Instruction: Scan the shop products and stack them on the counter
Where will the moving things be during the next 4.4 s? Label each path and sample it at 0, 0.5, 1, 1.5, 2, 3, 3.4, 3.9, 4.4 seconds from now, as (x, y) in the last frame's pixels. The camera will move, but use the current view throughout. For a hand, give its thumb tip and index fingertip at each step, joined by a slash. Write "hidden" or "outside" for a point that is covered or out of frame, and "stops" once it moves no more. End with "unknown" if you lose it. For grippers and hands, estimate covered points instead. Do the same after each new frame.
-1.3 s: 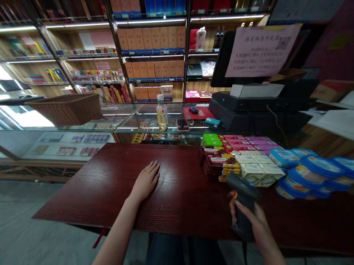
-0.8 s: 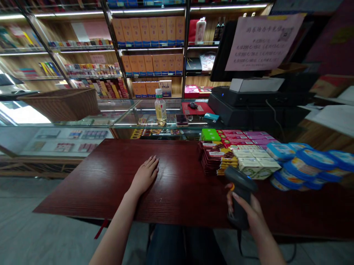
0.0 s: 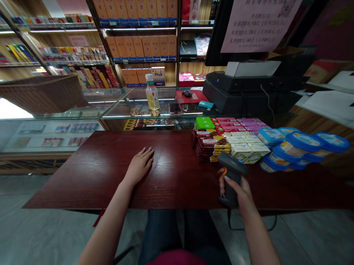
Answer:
dark gray barcode scanner: (232, 175) (239, 175) (215, 173) (194, 172) (186, 170) (195, 176) (195, 176) (233, 182) (231, 186)
maroon and yellow chocolate bar: (212, 142) (215, 142) (190, 146) (176, 157) (162, 153) (116, 143) (117, 133) stops
maroon and yellow chocolate bar: hidden hidden hidden hidden hidden hidden (214, 144) (214, 144) (192, 144)
left hand: (151, 159)/(154, 151) (203, 155)/(208, 138) (180, 151)/(180, 148) (167, 159)/(169, 158) (154, 156)/(155, 153) (120, 150)/(121, 144) (121, 138)/(122, 133) (184, 154)/(191, 141) (179, 149)/(179, 144)
right hand: (223, 174)/(221, 172) (230, 175)/(228, 169) (206, 181)/(208, 178) (189, 183)/(190, 179) (180, 183)/(181, 178) (186, 179)/(186, 178) (187, 179)/(186, 177) (221, 184)/(221, 178) (217, 191)/(216, 185)

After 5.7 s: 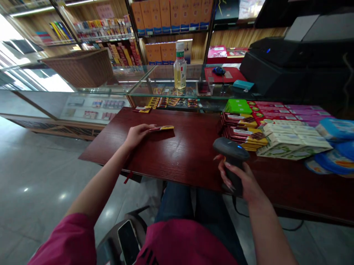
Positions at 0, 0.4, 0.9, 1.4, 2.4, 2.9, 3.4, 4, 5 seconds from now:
dark gray barcode scanner: (233, 160) (233, 160) (232, 159) (231, 160) (283, 179) (214, 153) (215, 153) (200, 138) (200, 122)
maroon and yellow chocolate bar: (161, 129) (142, 131) (140, 121) (140, 110) (145, 108) (145, 108) (145, 108) hidden hidden
maroon and yellow chocolate bar: hidden hidden hidden (243, 131) (249, 134) (198, 134) (198, 130) (144, 107) (143, 107)
left hand: (151, 130)/(154, 128) (141, 137)/(144, 126) (136, 125)/(143, 121) (141, 114)/(146, 110) (236, 143)/(248, 136) (195, 131)/(196, 132) (193, 131)/(195, 130) (142, 110)/(146, 107) (164, 116)/(169, 106)
right hand: (222, 162)/(217, 160) (224, 160)/(217, 159) (223, 159)/(218, 158) (222, 158)/(217, 158) (271, 176)/(264, 173) (205, 163)/(211, 164) (203, 160)/(210, 165) (192, 136)/(192, 139) (194, 121)/(192, 123)

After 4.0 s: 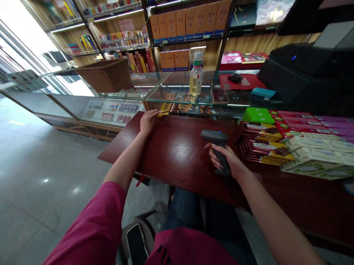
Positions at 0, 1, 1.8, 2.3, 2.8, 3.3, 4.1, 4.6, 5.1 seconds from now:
dark gray barcode scanner: (218, 147) (218, 131) (275, 155) (231, 151) (228, 149) (211, 143) (207, 136) (277, 152) (281, 166)
maroon and yellow chocolate bar: hidden (261, 128) (232, 134) (210, 133) (188, 117) (156, 112) (158, 111) stops
maroon and yellow chocolate bar: hidden hidden hidden hidden hidden hidden (259, 127) (259, 130) (247, 128)
left hand: (157, 115)/(161, 112) (179, 122)/(185, 112) (218, 133)/(219, 130) (202, 129)/(203, 128) (181, 121)/(183, 118) (152, 116)/(155, 112) (154, 118)/(160, 111) (237, 134)/(250, 119) (224, 124)/(226, 123)
right hand: (210, 145)/(208, 147) (213, 129)/(209, 131) (263, 155)/(254, 153) (220, 152)/(224, 154) (220, 151)/(220, 152) (203, 141)/(202, 143) (202, 134)/(199, 136) (266, 150)/(262, 150) (267, 167)/(261, 162)

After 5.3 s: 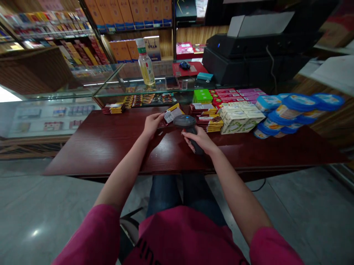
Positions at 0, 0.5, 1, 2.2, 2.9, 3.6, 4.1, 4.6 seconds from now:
dark gray barcode scanner: (188, 127) (179, 126) (171, 129) (156, 121) (213, 126) (191, 123) (185, 125) (175, 125)
maroon and yellow chocolate bar: (172, 114) (166, 117) (127, 104) (111, 104) stops
maroon and yellow chocolate bar: hidden hidden hidden (195, 105) (202, 105) (158, 116) (159, 115) (159, 111)
left hand: (165, 114)/(167, 114) (164, 117)/(165, 119) (124, 110)/(127, 106) (110, 116)/(114, 105) (194, 115)/(200, 108) (150, 117)/(156, 116) (152, 116)/(152, 110) (155, 115)/(153, 111)
right hand: (180, 133)/(185, 133) (170, 132)/(176, 133) (164, 132)/(168, 133) (150, 121)/(151, 123) (204, 128)/(206, 128) (185, 126)/(183, 127) (179, 126)/(177, 127) (166, 128)/(170, 129)

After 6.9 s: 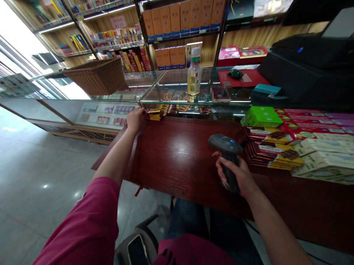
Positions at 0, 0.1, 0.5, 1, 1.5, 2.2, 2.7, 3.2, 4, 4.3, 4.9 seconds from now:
dark gray barcode scanner: (228, 156) (228, 155) (229, 155) (265, 165) (309, 188) (236, 155) (230, 155) (226, 154) (287, 172) (333, 187) (255, 161)
maroon and yellow chocolate bar: hidden hidden hidden (275, 136) (254, 132) (215, 132) (161, 107) (153, 109) stops
maroon and yellow chocolate bar: hidden hidden hidden hidden hidden hidden hidden hidden (270, 136) (275, 139) (217, 136)
left hand: (145, 114)/(148, 113) (145, 114)/(149, 112) (151, 122)/(154, 110) (208, 133)/(219, 121) (227, 133)/(233, 127) (205, 134)/(204, 131) (156, 113)/(159, 108) (145, 115)/(149, 110) (164, 120)/(167, 109) (252, 154)/(259, 141) (205, 132)/(205, 131)
right hand: (218, 158)/(215, 155) (218, 158)/(215, 155) (220, 157)/(216, 155) (254, 166)/(247, 160) (294, 188)/(280, 178) (223, 156)/(224, 158) (222, 155)/(216, 154) (220, 150)/(216, 152) (294, 181)/(275, 182) (346, 200)/(307, 192) (263, 170)/(246, 165)

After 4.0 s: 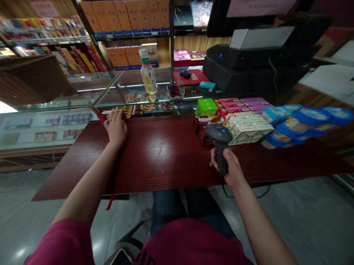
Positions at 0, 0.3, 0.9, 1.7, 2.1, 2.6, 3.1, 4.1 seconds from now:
dark gray barcode scanner: (220, 143) (242, 145) (201, 140) (190, 146) (187, 147) (188, 147) (199, 144) (195, 136)
maroon and yellow chocolate bar: (207, 119) (210, 121) (175, 128) (153, 122) (109, 112) (108, 113) (108, 112) (113, 112)
maroon and yellow chocolate bar: hidden hidden hidden hidden hidden hidden (214, 132) (174, 122)
left hand: (126, 122)/(127, 111) (203, 137)/(206, 125) (166, 127)/(168, 126) (145, 124)/(148, 121) (103, 118)/(109, 113) (107, 124)/(109, 113) (122, 124)/(118, 111) (166, 123)/(167, 121)
right hand: (223, 147)/(216, 152) (247, 150)/(234, 153) (205, 146)/(197, 146) (189, 151)/(189, 156) (185, 151)/(185, 155) (186, 150)/(186, 157) (201, 148)/(198, 151) (199, 139)/(193, 139)

